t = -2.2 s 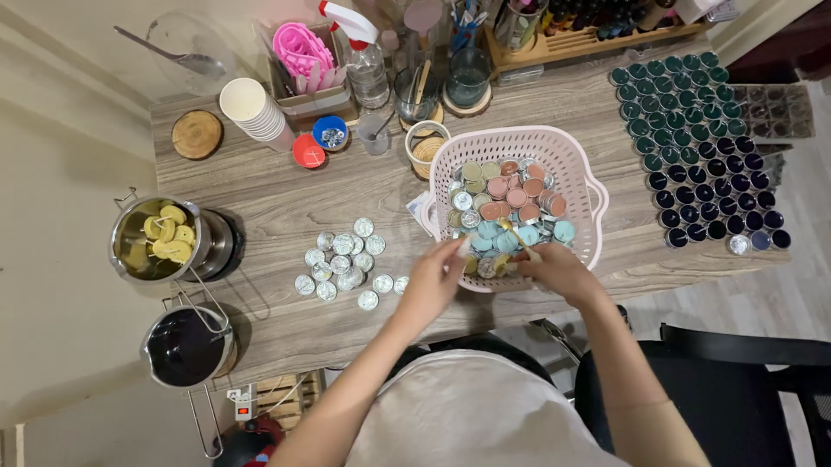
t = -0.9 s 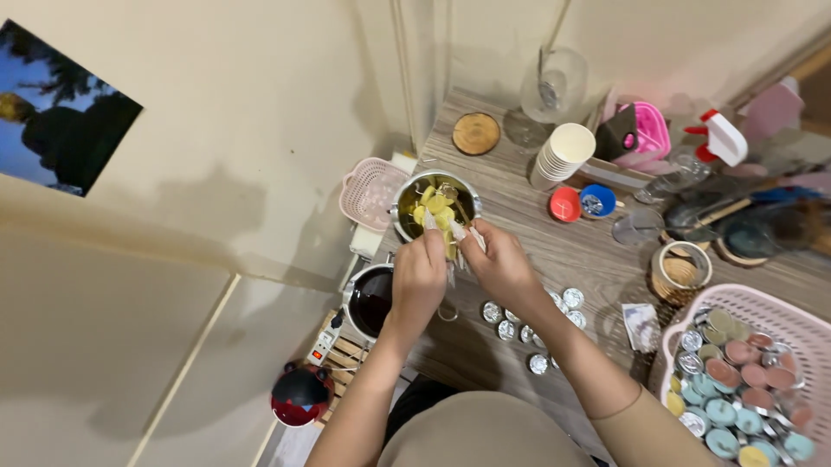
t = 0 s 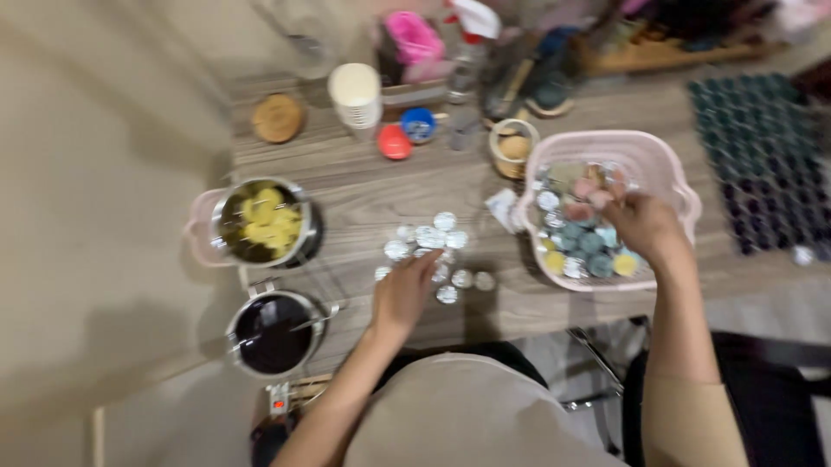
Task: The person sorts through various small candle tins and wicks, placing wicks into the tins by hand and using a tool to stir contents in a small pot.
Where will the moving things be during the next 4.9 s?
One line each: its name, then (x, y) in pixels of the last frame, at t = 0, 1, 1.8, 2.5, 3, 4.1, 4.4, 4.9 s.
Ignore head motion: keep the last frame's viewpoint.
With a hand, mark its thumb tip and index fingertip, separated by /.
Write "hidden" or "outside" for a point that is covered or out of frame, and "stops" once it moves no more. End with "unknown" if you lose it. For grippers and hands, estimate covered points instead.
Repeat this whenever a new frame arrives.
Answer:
small gold spoon: hidden hidden (419, 258) (290, 222) hidden (556, 253) (555, 249) (564, 246)
silver tealight tin: hidden hidden (421, 242) (343, 227) (251, 279) (395, 253) (382, 273) (386, 278)
yellow wax disc: hidden hidden (407, 262) (319, 228) (263, 207) hidden hidden hidden
left hand: (433, 266)/(437, 251) (515, 272)/(501, 255) (390, 268)/(421, 268) (282, 244)/(307, 247) (176, 299)/(207, 277) (446, 270)/(433, 245) (439, 281)/(422, 262) (478, 261)/(466, 241)
right hand: (604, 207)/(616, 210) (588, 252)/(589, 247) (411, 282)/(425, 269) (300, 243)/(306, 255) (263, 199)/(275, 192) (554, 261)/(560, 265) (557, 261)/(560, 262) (563, 257)/(562, 255)

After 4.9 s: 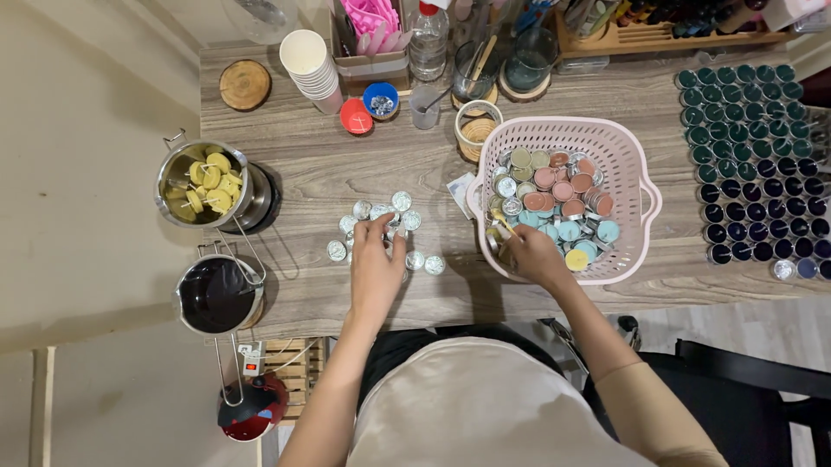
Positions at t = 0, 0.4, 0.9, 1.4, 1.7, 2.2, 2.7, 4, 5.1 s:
small gold spoon: (508, 228) (516, 238) (499, 233) (497, 233) (517, 210) (382, 202) (208, 173) (497, 219) (388, 203)
silver tealight tin: hidden hidden hidden hidden (514, 223) (368, 226) (197, 245) (346, 238) hidden
silver tealight tin: hidden hidden hidden hidden hidden (491, 233) (491, 233) (502, 233) (373, 237)
yellow wax disc: hidden hidden hidden hidden hidden (367, 225) (202, 196) hidden hidden
left hand: (399, 235)/(390, 214) (402, 243)/(395, 224) (414, 240)/(406, 225) (420, 236)/(415, 228) (459, 239)/(455, 217) (353, 222)/(377, 217) (174, 247)/(221, 238) (363, 246)/(346, 226) (331, 221)/(381, 224)
right hand: (505, 240)/(507, 238) (509, 247)/(513, 255) (502, 244)/(507, 241) (503, 244)/(504, 241) (523, 225)/(525, 227) (380, 221)/(383, 221) (217, 191)/(225, 194) (497, 242)/(505, 224) (374, 227)/(376, 215)

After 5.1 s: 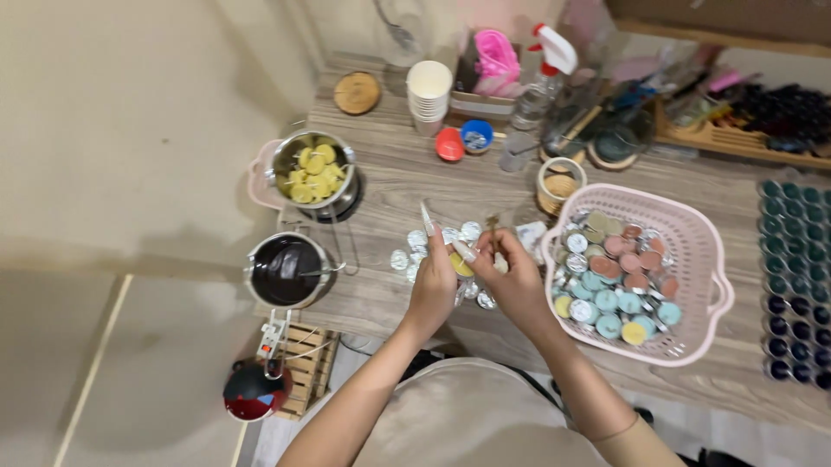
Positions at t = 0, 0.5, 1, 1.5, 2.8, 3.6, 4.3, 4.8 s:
small gold spoon: (493, 237) (383, 230) (369, 194) (342, 150) hidden hidden (315, 176) (315, 174)
silver tealight tin: (460, 263) (384, 238) (368, 226) (289, 213) (287, 199) (310, 176) stops
yellow wax disc: (460, 263) (397, 244) (337, 226) (277, 207) (275, 191) (297, 169) (304, 167) (304, 169)
left hand: (435, 238)/(473, 254) (376, 244)/(358, 208) (348, 214)/(344, 195) (260, 201)/(287, 213) (267, 202)/(265, 175) (276, 176)/(286, 149) (281, 168)/(302, 152) (287, 164)/(306, 150)
right hand: (474, 255)/(478, 245) (374, 243)/(385, 233) (358, 208)/(360, 227) (338, 159)/(351, 174) (452, 143)/(462, 142) (443, 156)/(440, 167) (323, 185)/(325, 194) (325, 182)/(325, 202)

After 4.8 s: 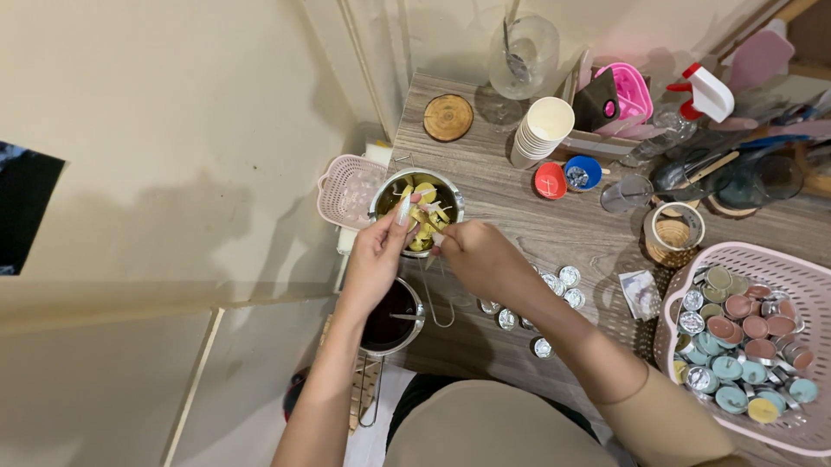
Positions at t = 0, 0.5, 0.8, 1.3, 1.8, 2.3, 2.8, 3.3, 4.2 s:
small gold spoon: (432, 227) (436, 224) (443, 214) (432, 221) (435, 207) (423, 205) (441, 203) (520, 225) hidden
silver tealight tin: (415, 221) (416, 210) (415, 209) (397, 211) (398, 201) (398, 196) (384, 200) (446, 258) (588, 331)
yellow wax disc: (418, 219) (419, 208) (419, 208) (399, 211) hidden hidden hidden hidden hidden
left hand: (403, 216)/(417, 195) (411, 205)/(421, 188) (410, 204)/(414, 195) (392, 185)/(402, 205) (403, 185)/(398, 176) (395, 184)/(402, 197) (377, 178)/(383, 189) (431, 262)/(447, 243) (599, 359)/(603, 335)
right hand: (446, 240)/(439, 257) (446, 231)/(434, 248) (443, 230)/(432, 248) (442, 230)/(433, 235) (452, 218)/(447, 213) (434, 215)/(431, 203) (450, 218)/(453, 205) (537, 259)/(525, 246) (701, 422)/(719, 396)

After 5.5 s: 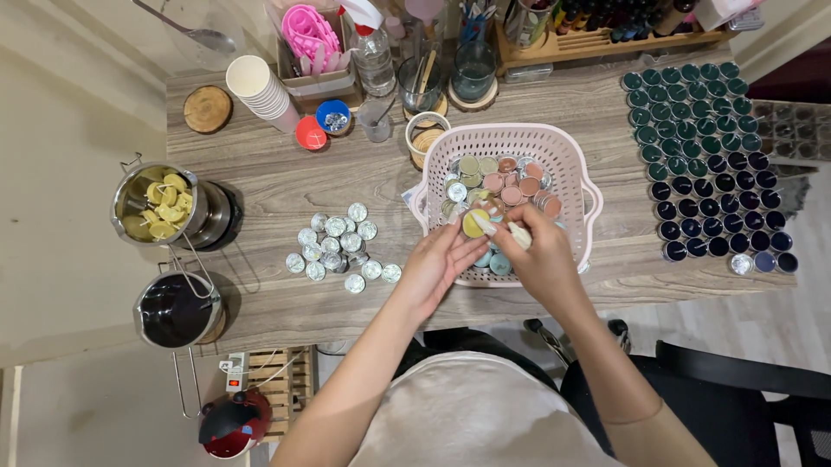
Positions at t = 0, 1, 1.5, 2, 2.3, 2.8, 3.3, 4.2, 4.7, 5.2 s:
small gold spoon: (495, 213) (304, 186) (192, 162) (103, 199) (97, 197) (97, 196) (94, 187) (112, 198) (133, 200) (136, 181)
silver tealight tin: (475, 223) (296, 226) (166, 197) (90, 195) (70, 190) (93, 193) (97, 194) (96, 197) (72, 202) (62, 220)
yellow wax disc: (475, 223) (295, 227) (165, 196) (90, 195) (71, 190) (95, 192) (99, 191) hidden hidden hidden
left hand: (453, 220)/(472, 225) (277, 217)/(320, 217) (133, 202)/(189, 193) (56, 194)/(99, 177) (34, 189)/(70, 172) (73, 189)/(92, 175) (69, 190)/(96, 177) (74, 177)/(92, 177) (42, 183)/(91, 199) (38, 202)/(75, 195)
right hand: (494, 231)/(505, 225) (301, 219)/(304, 228) (197, 196)/(209, 207) (112, 215)/(137, 217) (106, 216)/(134, 217) (110, 217)/(138, 225) (99, 211)/(122, 223) (145, 213)/(144, 206) (148, 205)/(159, 201) (139, 187)/(157, 203)

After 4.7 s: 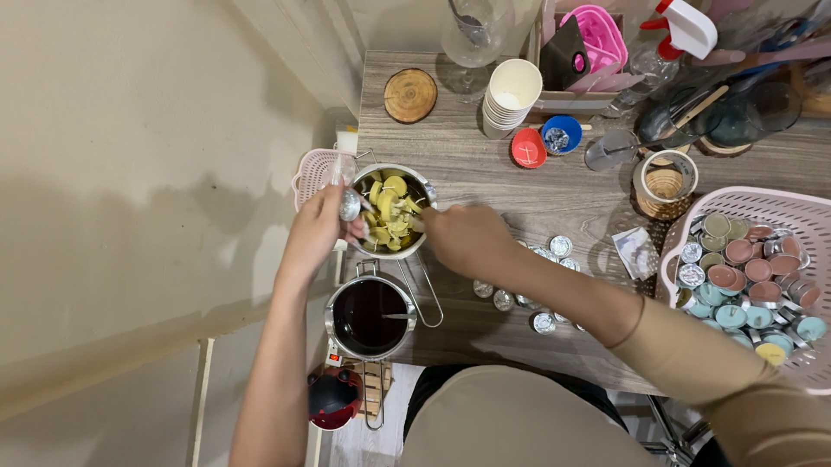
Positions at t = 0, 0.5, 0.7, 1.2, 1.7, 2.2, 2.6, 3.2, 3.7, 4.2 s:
small gold spoon: (413, 218) (431, 203) (421, 208) (418, 215) (439, 195) (570, 210) hidden hidden hidden hidden
silver tealight tin: (349, 205) (337, 222) (349, 221) (354, 231) (352, 220) (364, 214) (422, 235) (490, 259) (535, 276) (561, 289)
yellow wax disc: hidden hidden hidden (388, 212) (373, 193) hidden hidden hidden hidden hidden
left hand: (335, 182)/(360, 202) (325, 200)/(349, 195) (365, 205)/(356, 163) (391, 235)/(387, 193) (382, 214)/(363, 181) (368, 212)/(373, 246) (569, 291)/(542, 289) (534, 263)/(516, 272) (551, 277)/(542, 270) (582, 287)/(558, 270)
right hand: (432, 230)/(433, 223) (439, 213)/(440, 229) (433, 217)/(429, 232) (429, 225)/(424, 228) (451, 207)/(453, 233) (586, 231)/(574, 251) (750, 295)/(727, 311) (733, 358)/(740, 347) (778, 350)/(794, 347) (721, 319)/(742, 318)

